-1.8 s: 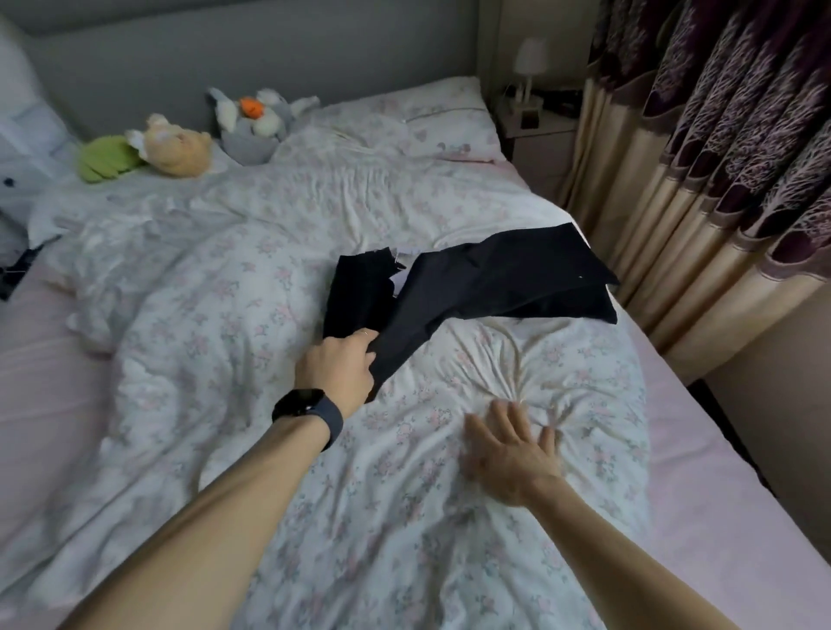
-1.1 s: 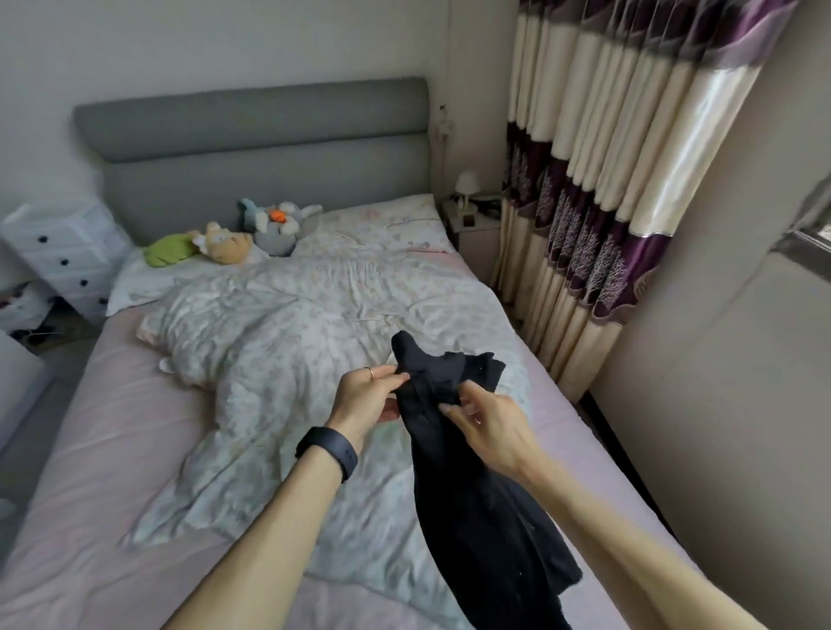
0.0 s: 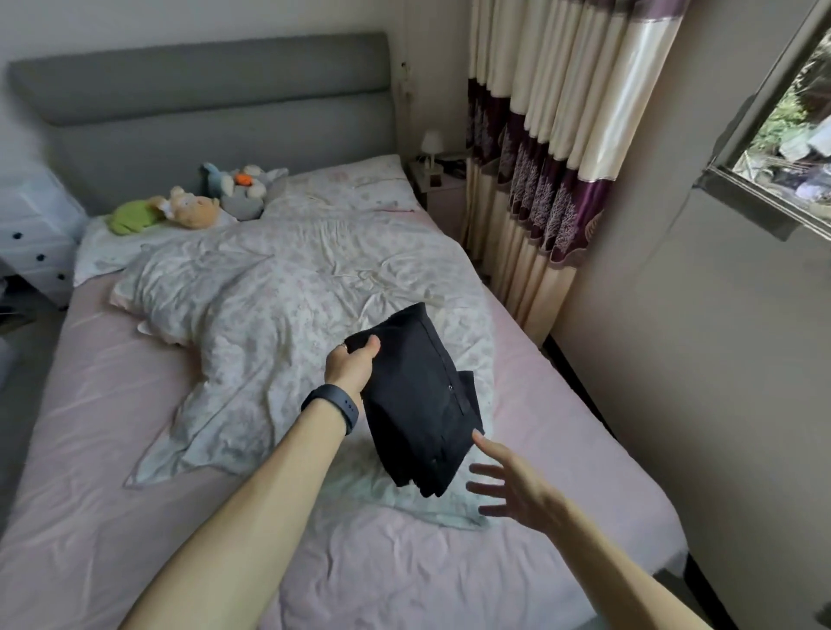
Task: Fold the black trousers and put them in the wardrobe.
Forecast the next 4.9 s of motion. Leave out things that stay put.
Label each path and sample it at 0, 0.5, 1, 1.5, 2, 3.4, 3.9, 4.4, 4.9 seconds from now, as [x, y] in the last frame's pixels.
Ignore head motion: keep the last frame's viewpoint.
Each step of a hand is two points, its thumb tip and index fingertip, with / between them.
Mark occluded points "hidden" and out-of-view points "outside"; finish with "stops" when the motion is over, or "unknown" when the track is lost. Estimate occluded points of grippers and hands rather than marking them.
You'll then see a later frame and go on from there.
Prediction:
black trousers: [415, 400] [385, 429] [410, 426] [448, 434] [472, 489] hidden outside [381, 462] [379, 395]
left hand: [376, 337]/[362, 346] [327, 391]/[288, 378] [448, 373]/[440, 353] [484, 358]/[492, 334] [404, 393]/[364, 354] unknown
right hand: [470, 437]/[469, 447] [414, 406]/[422, 423] [467, 367]/[484, 369] [537, 416]/[558, 394] [574, 373]/[583, 368] unknown

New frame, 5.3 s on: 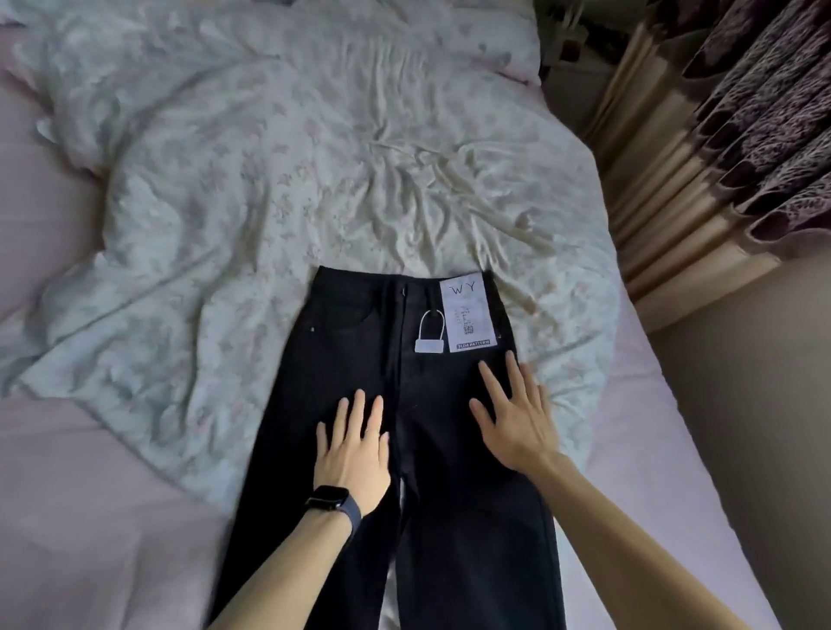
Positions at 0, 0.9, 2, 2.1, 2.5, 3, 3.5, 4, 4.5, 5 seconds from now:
black trousers: [409, 468] [389, 536] [328, 479] [330, 461] [334, 409] [342, 400] [344, 413] [351, 401] [345, 466] [345, 466]
left hand: [384, 433]/[375, 395] [504, 574]/[491, 536] [287, 393]/[275, 389] [297, 356]/[278, 353] [302, 297]/[287, 301] [354, 285]/[347, 280] [371, 350]/[384, 334] [346, 280]/[333, 279] [354, 363]/[359, 326] [326, 508]/[318, 459]
right hand: [475, 397]/[485, 359] [513, 378]/[498, 351] [338, 372]/[355, 359] [357, 339]/[369, 333] [375, 303]/[354, 269] [390, 299]/[384, 275] [419, 341]/[413, 329] [404, 281]/[416, 275] [365, 380]/[384, 338] [369, 629]/[394, 566]

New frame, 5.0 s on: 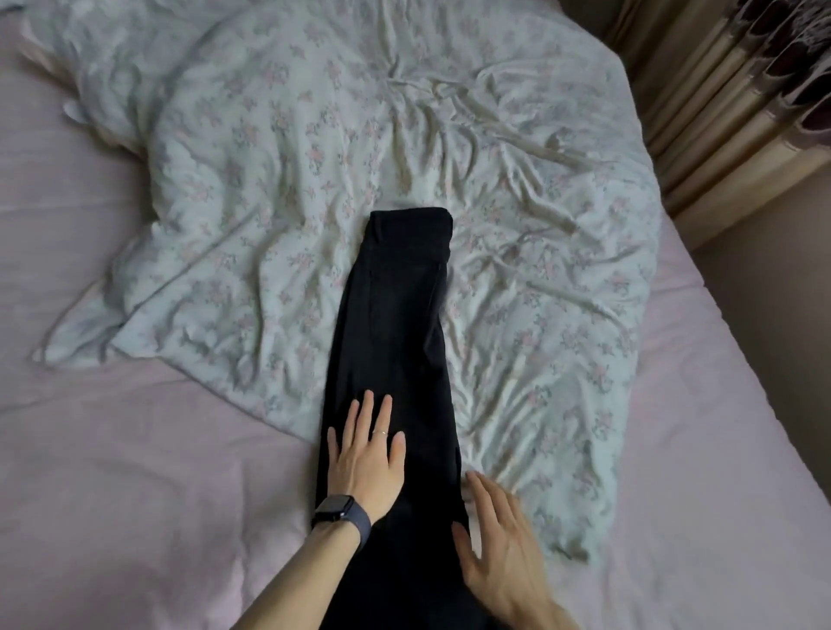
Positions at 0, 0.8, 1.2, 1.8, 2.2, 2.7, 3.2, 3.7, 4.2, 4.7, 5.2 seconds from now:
black trousers: [403, 435] [382, 478] [388, 490] [407, 479] [402, 487] [389, 489] [393, 485] [388, 462] [376, 480] [365, 473] [378, 480]
left hand: [398, 432]/[383, 392] outside outside outside outside outside [345, 481]/[322, 456] [327, 435]/[317, 427] [439, 418]/[410, 422] [417, 431]/[399, 451] [418, 430]/[406, 435]
right hand: [452, 526]/[466, 476] outside outside outside outside outside [451, 489]/[436, 503] [495, 452]/[493, 457] [453, 454]/[440, 454] [441, 446]/[448, 432] [461, 424]/[455, 428]

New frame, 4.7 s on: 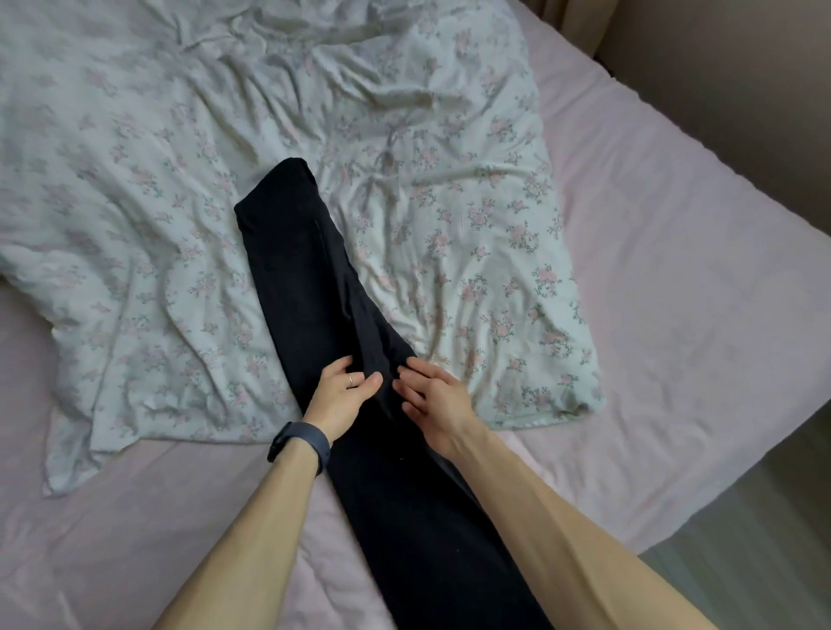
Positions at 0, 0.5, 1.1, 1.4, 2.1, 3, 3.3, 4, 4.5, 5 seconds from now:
black trousers: [377, 429] [391, 428] [401, 405] [398, 385] [398, 385] [398, 385] [397, 404] [412, 455] [440, 564] [456, 626]
left hand: [380, 376]/[375, 401] [381, 374]/[379, 383] [384, 366]/[377, 326] [357, 347]/[348, 312] [348, 317]/[327, 285] [388, 492]/[368, 454] [428, 628]/[393, 606] outside outside outside
right hand: [402, 378]/[406, 362] [410, 349]/[411, 354] [422, 307]/[432, 320] [392, 310]/[416, 299] [386, 263]/[401, 281] [442, 485]/[437, 438] [516, 603]/[514, 556] outside outside outside

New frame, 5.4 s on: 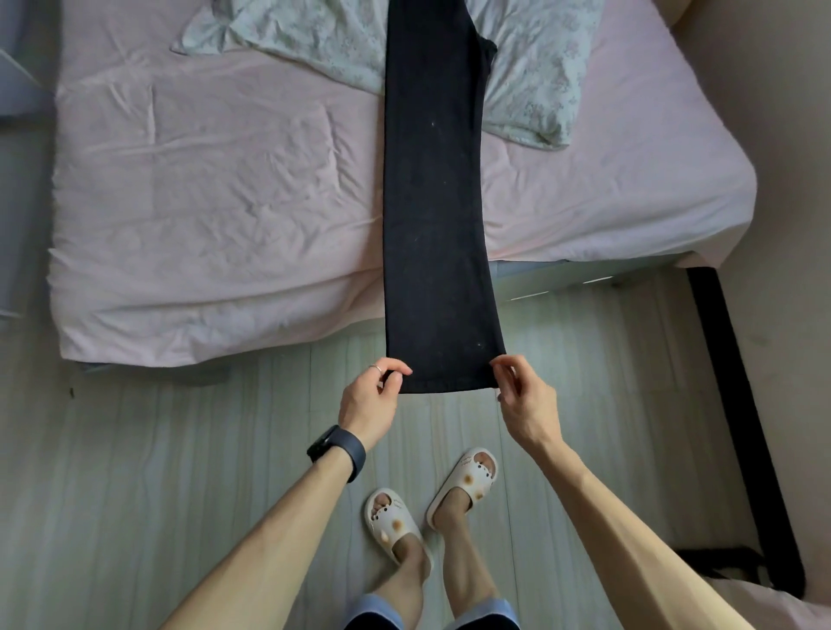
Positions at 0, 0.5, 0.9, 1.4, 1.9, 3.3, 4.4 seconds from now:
black trousers: [434, 175] [445, 144] [449, 136] [445, 161] [466, 73] [435, 103] [434, 116]
left hand: [397, 375]/[408, 375] [396, 348]/[403, 331] [376, 380]/[360, 353] [387, 360]/[378, 335] [408, 16]/[409, 30] [391, 6]/[391, 18] [412, 160]/[411, 143]
right hand: [497, 368]/[494, 366] [530, 322]/[530, 307] [571, 344]/[584, 333] [562, 356]/[556, 342] [560, 34]/[572, 39] outside [457, 142]/[461, 127]

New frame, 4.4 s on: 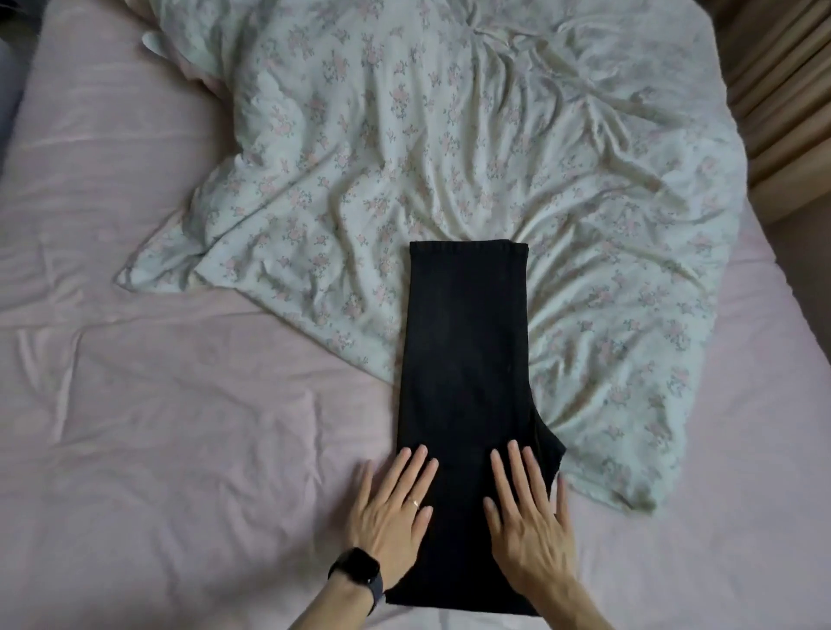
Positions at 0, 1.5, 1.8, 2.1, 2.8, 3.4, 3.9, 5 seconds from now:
black trousers: [465, 429] [480, 570] outside outside [464, 517] [470, 516] [469, 520] outside
left hand: [426, 513]/[427, 466] outside outside outside/[402, 623] [414, 406]/[410, 404] [451, 511]/[452, 463] [454, 518]/[422, 463] outside/[251, 607]
right hand: [495, 500]/[502, 458] outside outside outside/[567, 610] [521, 430]/[531, 427] [482, 506]/[500, 463] [486, 512]/[526, 469] outside/[410, 578]

